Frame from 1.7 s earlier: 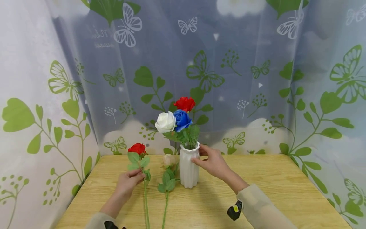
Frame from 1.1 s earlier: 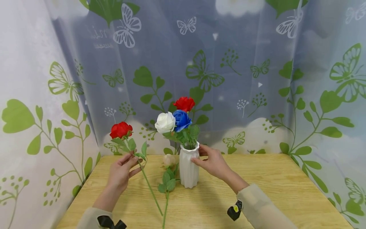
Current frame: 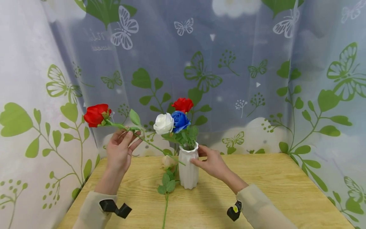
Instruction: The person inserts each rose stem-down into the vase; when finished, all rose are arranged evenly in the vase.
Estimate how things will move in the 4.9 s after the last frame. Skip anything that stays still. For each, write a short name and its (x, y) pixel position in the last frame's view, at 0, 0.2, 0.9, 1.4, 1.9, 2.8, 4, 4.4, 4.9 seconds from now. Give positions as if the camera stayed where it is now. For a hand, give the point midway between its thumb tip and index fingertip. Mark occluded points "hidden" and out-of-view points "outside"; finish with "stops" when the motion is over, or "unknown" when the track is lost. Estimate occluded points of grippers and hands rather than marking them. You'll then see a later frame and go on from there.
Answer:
red rose with long stem: (97, 116) (97, 115) (91, 113) (106, 110) (112, 105) (119, 104) (145, 111) (145, 115) (148, 115)
left hand: (135, 129) (134, 127) (134, 122) (145, 123) (150, 123) (154, 125) (171, 134) (173, 133) (174, 134)

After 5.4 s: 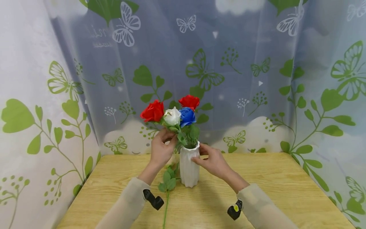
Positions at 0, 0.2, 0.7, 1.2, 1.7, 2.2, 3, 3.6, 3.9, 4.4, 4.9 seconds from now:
red rose with long stem: (154, 113) (151, 110) (146, 110) (164, 118) (165, 117) (174, 120) (155, 119) (163, 123) (164, 123) (165, 125) (168, 127)
left hand: (177, 134) (177, 132) (177, 130) (182, 137) (182, 139) (186, 139) (178, 135) (182, 138) (183, 138) (179, 139) (168, 158)

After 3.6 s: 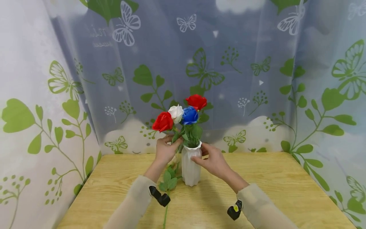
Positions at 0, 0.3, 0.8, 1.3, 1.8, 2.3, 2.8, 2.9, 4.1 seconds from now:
peach rose with long stem: (171, 160) (171, 160) (171, 160) (171, 160) (171, 160) (171, 160) (168, 161) (168, 160) (133, 131)
left hand: (182, 137) (183, 138) (180, 139) (168, 157) (167, 174) (172, 181) (170, 182) (170, 181) (163, 156)

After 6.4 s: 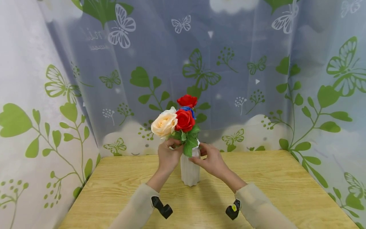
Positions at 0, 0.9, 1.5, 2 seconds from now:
peach rose with long stem: (164, 124) (169, 125) (178, 136) (180, 135)

